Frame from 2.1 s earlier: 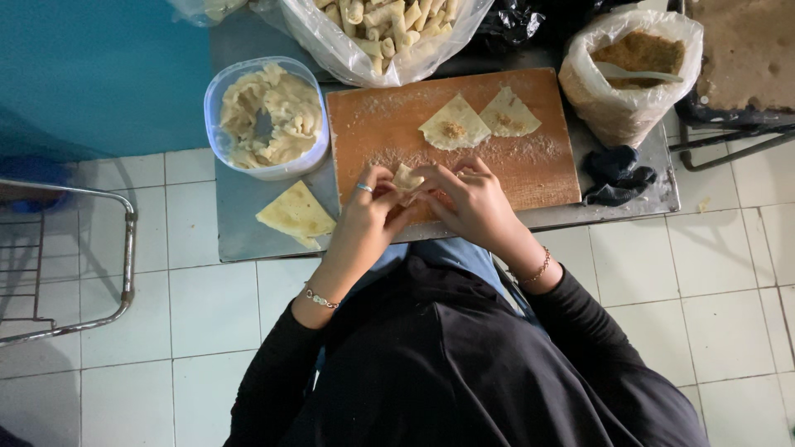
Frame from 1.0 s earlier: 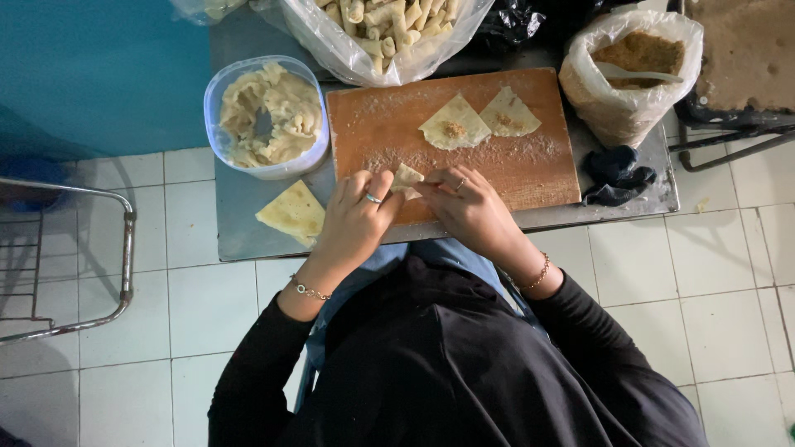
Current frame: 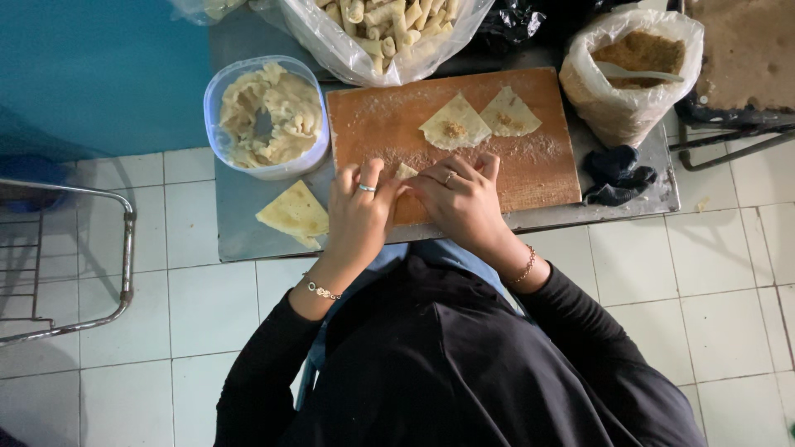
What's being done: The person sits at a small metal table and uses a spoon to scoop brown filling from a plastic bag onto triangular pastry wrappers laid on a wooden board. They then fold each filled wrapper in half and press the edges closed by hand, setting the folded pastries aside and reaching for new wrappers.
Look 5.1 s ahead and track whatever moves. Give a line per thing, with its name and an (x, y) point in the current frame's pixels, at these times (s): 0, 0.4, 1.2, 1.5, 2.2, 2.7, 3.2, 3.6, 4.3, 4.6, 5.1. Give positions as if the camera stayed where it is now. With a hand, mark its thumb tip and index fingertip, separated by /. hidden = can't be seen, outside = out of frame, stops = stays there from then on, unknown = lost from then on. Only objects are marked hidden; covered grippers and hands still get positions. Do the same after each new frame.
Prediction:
small filled pastry wrapper: (405, 174) (401, 173) (400, 162) (393, 156) hidden hidden hidden hidden hidden hidden hidden
triangular pastry wrapper with brown filling: (455, 125) (455, 125) (455, 125) (455, 125) (455, 125) (455, 123) (455, 125) (447, 173) (446, 162) (445, 170) (443, 163)
left hand: (401, 191)/(397, 180) (396, 200)/(394, 173) (399, 186)/(390, 149) (384, 179)/(377, 142) (431, 128)/(418, 126) (426, 126)/(429, 120) (429, 126)/(438, 113) (428, 179)/(433, 160) (442, 183)/(447, 161) (448, 199)/(442, 181) (441, 188)/(438, 177)
right hand: (417, 191)/(410, 185) (418, 196)/(407, 177) (409, 184)/(405, 158) (399, 162)/(395, 147) (487, 99)/(483, 87) (476, 133)/(484, 124) (482, 130)/(484, 99) (475, 170)/(470, 140) (456, 189)/(470, 142) (459, 196)/(466, 140) (454, 189)/(455, 147)

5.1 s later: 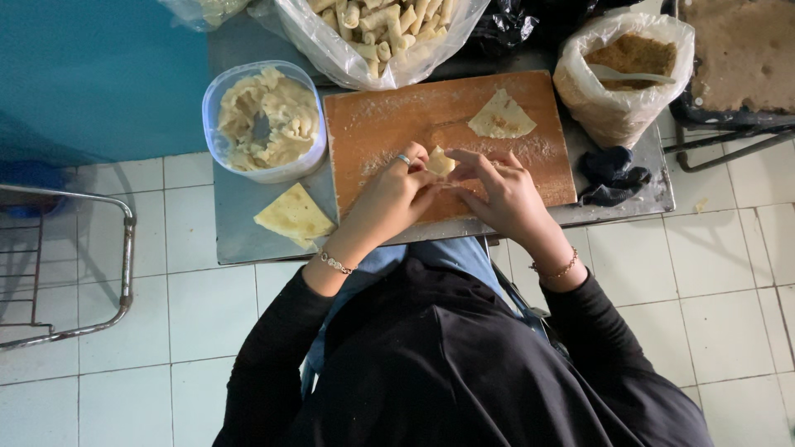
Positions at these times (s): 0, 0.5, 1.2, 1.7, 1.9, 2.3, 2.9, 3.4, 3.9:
triangular pastry wrapper with brown filling: (440, 166) (439, 163) (441, 163) (441, 159) (441, 159) (437, 159) (437, 156) (435, 149) (440, 143)
left hand: (439, 191)/(436, 180) (436, 178)/(436, 167) (429, 188)/(432, 176) (430, 180)/(427, 168) (425, 182)/(422, 174) (420, 182)/(425, 156) (417, 178)/(427, 142) (415, 169)/(424, 133) (412, 168)/(428, 126)
right hand: (452, 193)/(451, 150) (450, 178)/(451, 171) (447, 195)/(444, 180) (447, 180)/(447, 169) (446, 177)/(446, 171) (444, 177)/(444, 167) (456, 181)/(439, 157) (458, 172)/(438, 146) (445, 152)/(440, 132)

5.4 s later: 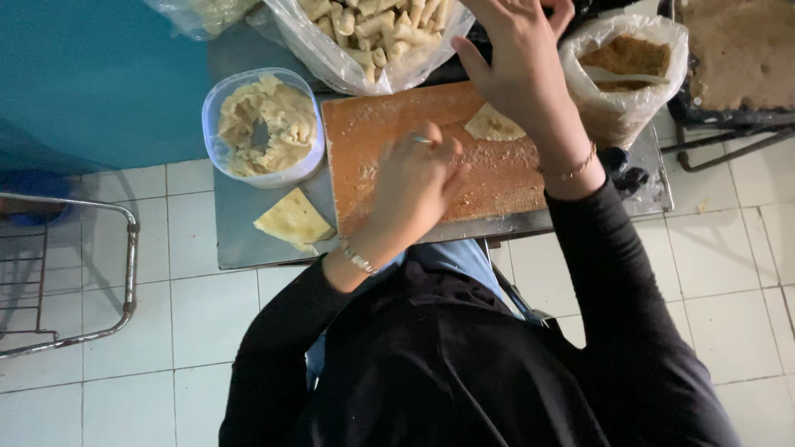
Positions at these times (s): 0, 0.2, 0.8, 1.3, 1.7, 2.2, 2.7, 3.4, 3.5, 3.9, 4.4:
triangular pastry wrapper with brown filling: (496, 122) (496, 122) (502, 116) (499, 119) (490, 174) (487, 178) (489, 178) (484, 172) (483, 172) (485, 167) (492, 170)
left hand: (464, 165)/(451, 152) (475, 140)/(463, 126) (472, 121)/(478, 118) (471, 117)/(478, 105) (468, 177)/(475, 160) (486, 190)/(492, 165) (489, 197)/(490, 177) (485, 195)/(481, 181) (484, 197)/(478, 183) (481, 188)/(485, 173) (477, 187)/(485, 172)
right hand: (468, 44)/outside (517, 79)/(515, 43) (518, 127)/(529, 122) (524, 120)/(542, 94) (518, 170)/(534, 138) (503, 188)/(530, 145) (502, 197)/(518, 145) (501, 192)/(508, 149) (497, 195)/(504, 153) (495, 188)/(495, 174) (499, 187)/(496, 180)

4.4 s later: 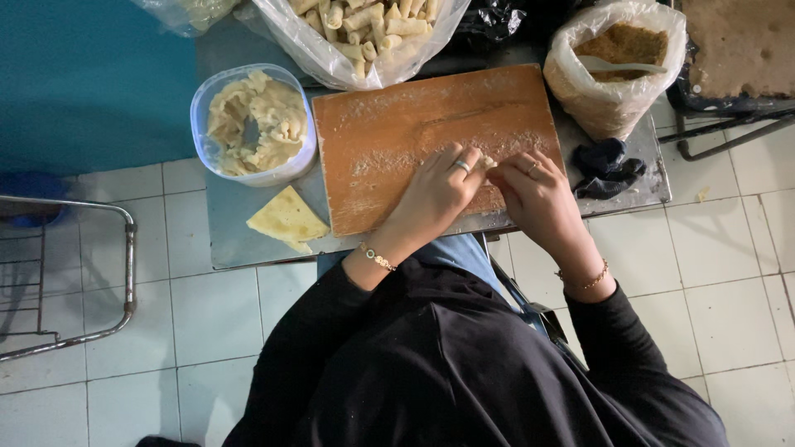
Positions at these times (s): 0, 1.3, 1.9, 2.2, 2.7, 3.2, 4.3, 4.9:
triangular pastry wrapper with brown filling: (488, 164) (478, 157) (477, 155) (475, 148) (465, 148) hidden hidden hidden
stack of triangular pastry wrappers: (287, 217) (287, 217) (287, 217) (287, 217) (287, 217) (292, 215) (377, 177) (278, 172)
small torn pastry scrap: hidden hidden hidden hidden hidden hidden (413, 204) (368, 212)
left hand: (473, 181)/(481, 166) (461, 182)/(463, 164) (459, 180)/(463, 157) (453, 171)/(463, 128) (275, 210)/(263, 191) (288, 215)/(269, 204) (355, 187)/(338, 177) (271, 197)/(257, 185)
right hand: (495, 181)/(492, 174) (488, 173)/(484, 163) (499, 172)/(478, 147) (494, 164)/(475, 140) (461, 163)/(463, 147) (410, 165)/(426, 71) (413, 210)/(452, 183) (375, 219)/(370, 202)

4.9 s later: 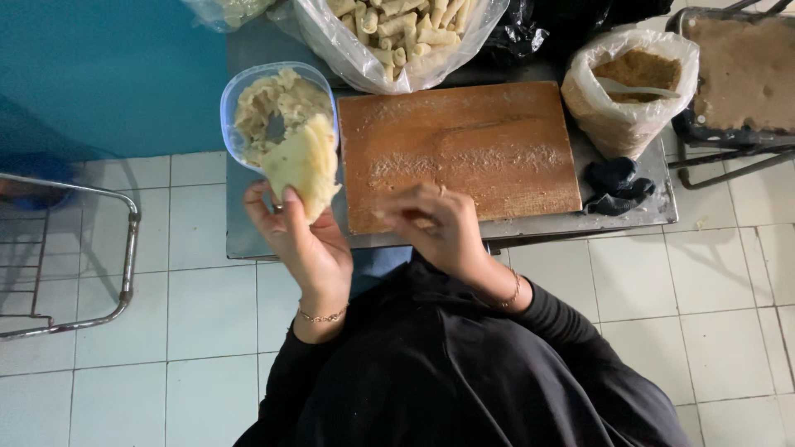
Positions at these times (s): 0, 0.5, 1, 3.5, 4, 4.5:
stack of triangular pastry wrappers: (303, 166) (332, 171) (206, 174) (238, 165) (385, 175) (421, 205)
small torn pastry scrap: (380, 214) (363, 226) (345, 239) hidden hidden hidden
left hand: (287, 193)/(273, 180) (316, 198)/(293, 190) (197, 210)/(177, 207) (231, 195)/(208, 192) (381, 206)/(348, 168) (424, 235)/(409, 193)
right hand: (386, 221)/(382, 204) (359, 214)/(367, 206) (349, 254)/(350, 236) unknown

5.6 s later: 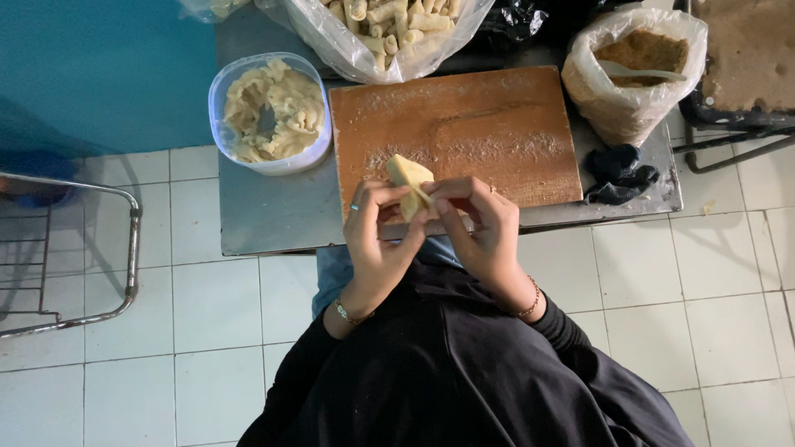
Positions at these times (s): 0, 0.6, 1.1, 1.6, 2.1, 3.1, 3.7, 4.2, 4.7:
stack of triangular pastry wrappers: (411, 184) (413, 205) (393, 188) (416, 190) (418, 191) (423, 186) (414, 180) stops
single unfilled triangular pastry wrapper: hidden (479, 170) (552, 143) (522, 148) (536, 172) stops
left hand: (426, 215)/(407, 189) (382, 198)/(369, 183) (363, 186)/(349, 172) (395, 192)/(392, 186) (398, 189)/(394, 181) (419, 197)/(411, 163) (420, 199)/(393, 145) stops
right hand: (443, 204)/(439, 193) (513, 141)/(496, 137) (553, 148)/(558, 156) (506, 161)/(514, 154) (521, 153)/(527, 140) (579, 164)/(578, 160) (425, 195)/(430, 176) (432, 186)/(431, 174) (430, 187)/(432, 179)

